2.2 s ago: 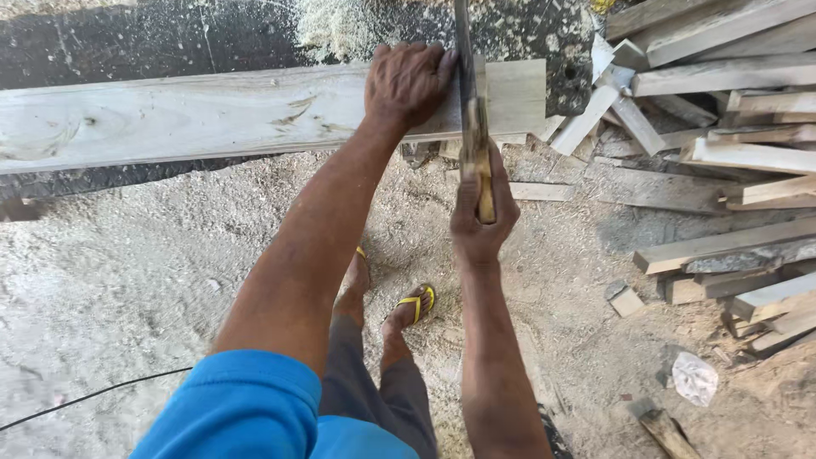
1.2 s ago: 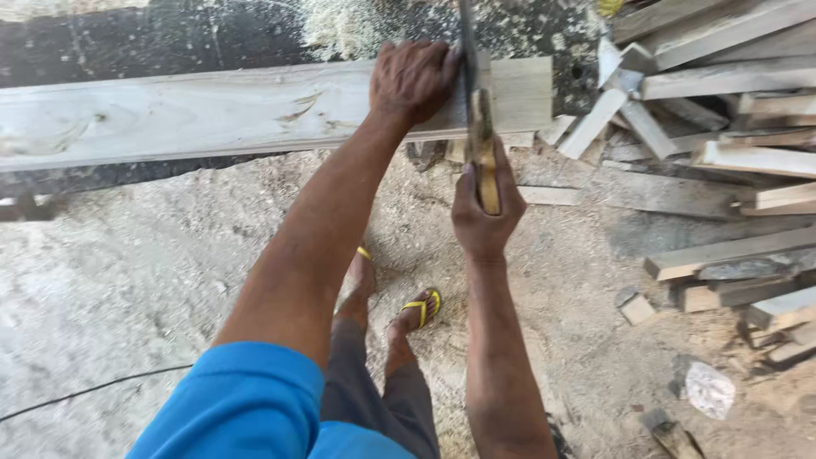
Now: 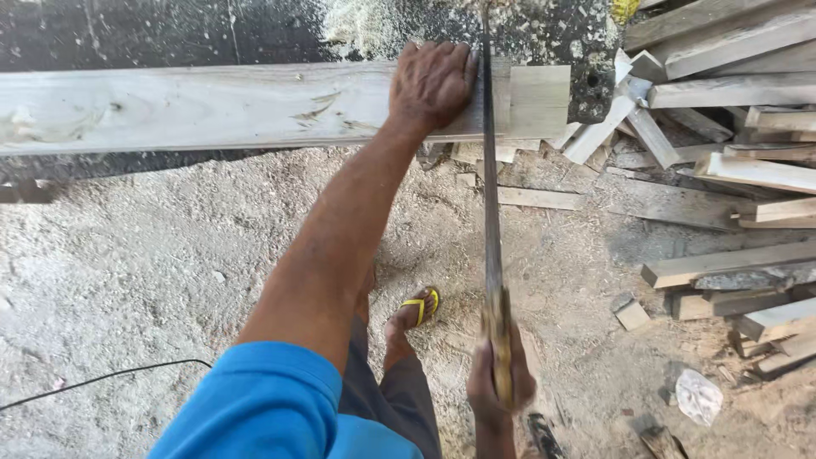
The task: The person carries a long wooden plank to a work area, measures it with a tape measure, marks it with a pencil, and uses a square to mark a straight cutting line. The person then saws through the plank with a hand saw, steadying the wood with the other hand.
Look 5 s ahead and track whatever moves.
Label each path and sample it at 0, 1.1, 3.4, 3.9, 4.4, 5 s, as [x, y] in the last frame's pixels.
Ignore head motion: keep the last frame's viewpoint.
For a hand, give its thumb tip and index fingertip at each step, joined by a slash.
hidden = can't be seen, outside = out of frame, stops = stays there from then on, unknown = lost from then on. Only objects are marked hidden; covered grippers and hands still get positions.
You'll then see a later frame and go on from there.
hand saw with wooden handle: [492, 217] [492, 189] [491, 204] [491, 190] [542, 109] [415, 88]
long pale wooden plank: [281, 106] [291, 96] hidden [296, 94] [298, 96] [254, 113]
left hand: [471, 58]/[455, 78] [477, 50]/[462, 62] unknown
right hand: [487, 319]/[504, 300] [487, 278]/[501, 260] [485, 286]/[500, 269] [484, 279]/[499, 261] [525, 180]/[555, 154] [419, 225]/[449, 187]

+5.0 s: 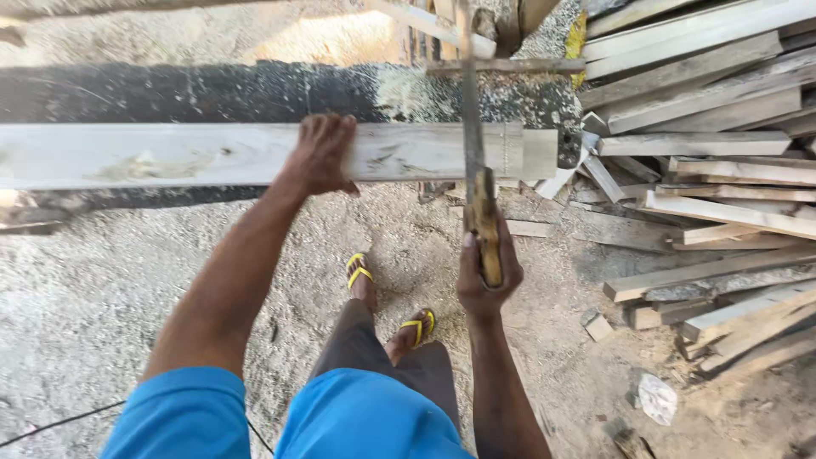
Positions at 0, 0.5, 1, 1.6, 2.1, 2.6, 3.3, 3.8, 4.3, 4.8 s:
hand saw with wooden handle: [474, 147] [434, 84] [412, 20] outside outside outside outside outside outside outside
long pale wooden plank: [274, 153] [253, 143] [253, 143] [253, 143] [253, 143] [253, 143] outside outside outside outside
left hand: [359, 204]/[358, 122] [445, 190]/[429, 128] [457, 167]/[472, 120] [142, 234]/[95, 199] outside outside outside outside outside outside
right hand: [475, 238]/[497, 211] [449, 165]/[466, 131] [452, 118]/[462, 80] [101, 171]/[83, 132] outside outside outside outside outside outside

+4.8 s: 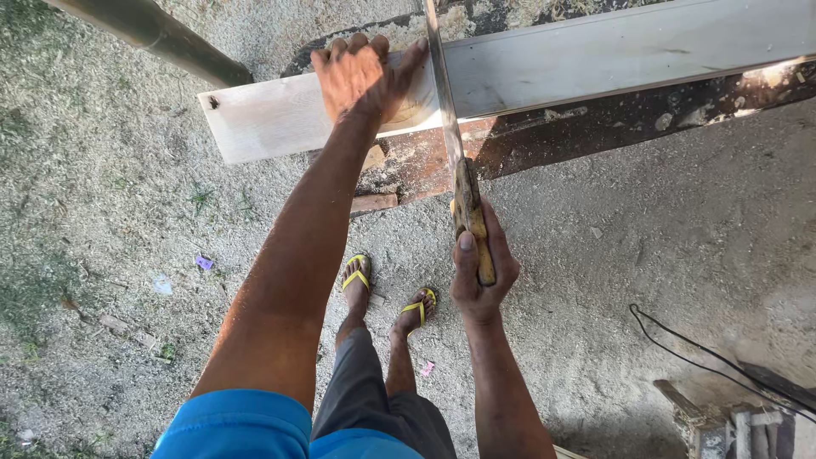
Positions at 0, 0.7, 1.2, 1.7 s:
hand saw with wooden handle: [455, 143] [455, 151] [460, 182] [461, 197]
long pale wooden plank: [516, 69] [512, 71] [506, 71] [499, 72]
left hand: [424, 52]/[386, 69] [427, 50]/[390, 62] [429, 49]/[391, 51] [430, 48]/[392, 55]
right hand: [471, 236]/[481, 201] [476, 242]/[483, 206] [481, 282]/[489, 248] [480, 292]/[494, 258]

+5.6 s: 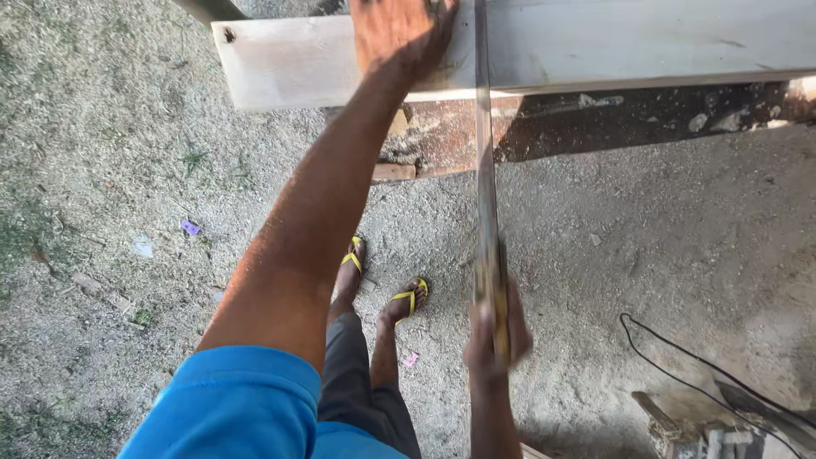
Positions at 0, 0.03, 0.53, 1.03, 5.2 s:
hand saw with wooden handle: [486, 185] [486, 194] [486, 198] [486, 195] [496, 100]
right hand: [492, 278]/[508, 245] [491, 292]/[505, 259] [490, 306]/[497, 279] [492, 313]/[503, 279] [504, 188]/[501, 169]

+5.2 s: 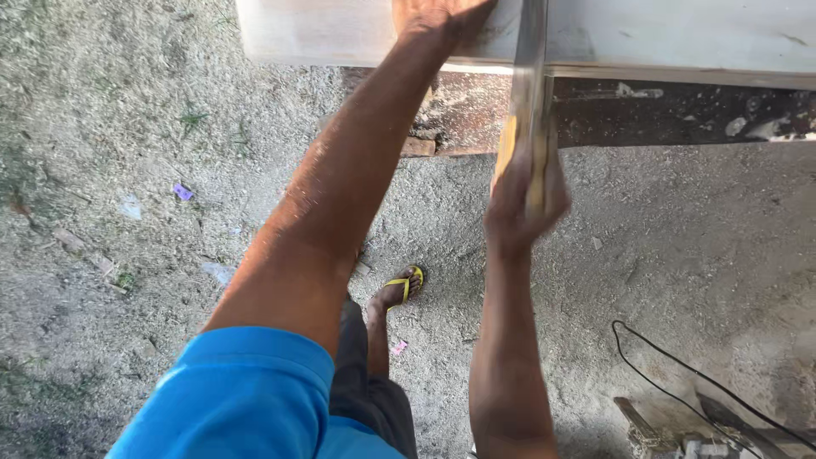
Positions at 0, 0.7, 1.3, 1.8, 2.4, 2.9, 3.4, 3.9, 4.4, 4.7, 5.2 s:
hand saw with wooden handle: [530, 77] [516, 142] [507, 203] [503, 190] [524, 92] outside outside outside outside outside [131, 6]
long pale wooden plank: hidden hidden [539, 31] [542, 26] [583, 30] [647, 11] outside [510, 21] [478, 16] [470, 19] [463, 19]
right hand: [528, 174]/[526, 154] [510, 247]/[518, 216] [500, 333]/[515, 302] [495, 321]/[508, 295] [512, 197]/[525, 156] [465, 144]/[499, 113] [266, 125]/[305, 91] [172, 144]/[211, 113] [143, 137]/[188, 102] [139, 145]/[186, 108] [130, 153]/[168, 113]

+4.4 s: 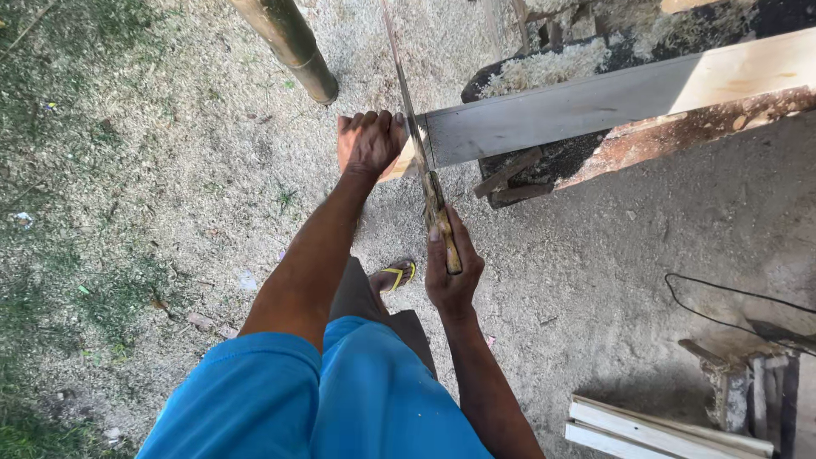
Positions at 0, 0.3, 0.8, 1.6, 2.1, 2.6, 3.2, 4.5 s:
hand saw with wooden handle: [420, 150] [417, 153] [419, 162] [431, 210] [432, 214] [432, 211] [434, 219] [410, 137]
right hand: [438, 232]/[449, 205] [436, 237]/[448, 209] [434, 242]/[446, 215] [453, 301]/[467, 270] [452, 309]/[466, 277] [452, 302]/[462, 275] [454, 309]/[469, 278] [411, 173]/[417, 154]

